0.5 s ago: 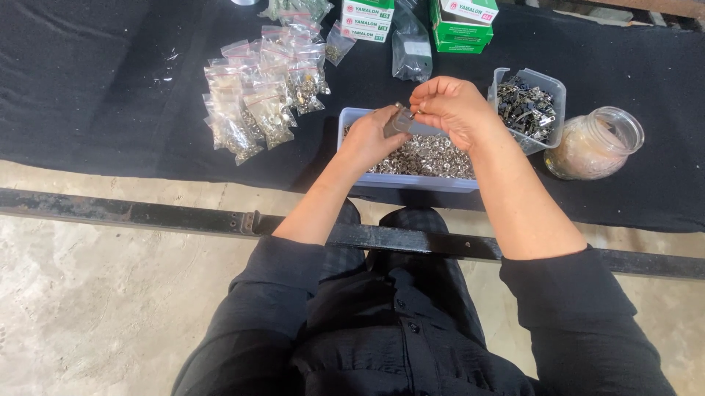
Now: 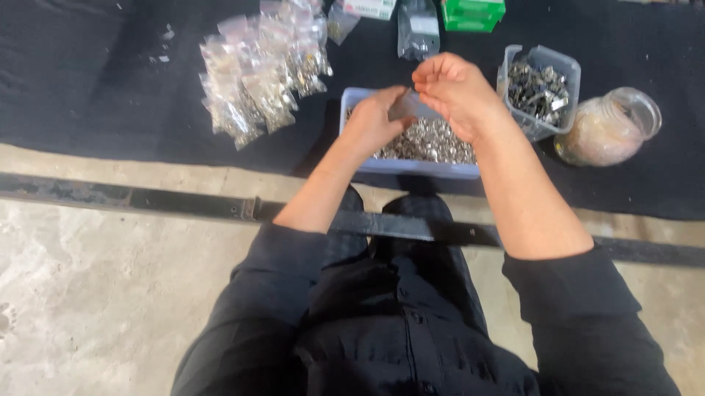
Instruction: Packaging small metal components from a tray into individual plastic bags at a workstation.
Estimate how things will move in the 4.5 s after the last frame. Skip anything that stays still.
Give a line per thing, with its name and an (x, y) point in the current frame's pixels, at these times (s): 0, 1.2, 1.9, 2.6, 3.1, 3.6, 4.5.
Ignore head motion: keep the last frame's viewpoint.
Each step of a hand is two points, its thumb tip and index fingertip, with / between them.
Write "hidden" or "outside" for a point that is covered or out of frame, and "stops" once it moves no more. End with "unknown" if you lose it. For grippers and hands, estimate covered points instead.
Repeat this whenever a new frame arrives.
pinch of small silver metal components: hidden hidden hidden (433, 94) (422, 84) hidden hidden
left hand: (414, 122)/(407, 91) (407, 109)/(398, 84) (410, 115)/(400, 89) (411, 122)/(405, 96) (411, 122)/(405, 94) (410, 115)/(408, 92) (407, 125)/(412, 126)
right hand: (423, 83)/(420, 75) (417, 156)/(409, 149) (417, 161)/(409, 151) (433, 92)/(438, 81) (418, 87)/(422, 74) (442, 116)/(428, 85) (424, 105)/(421, 83)

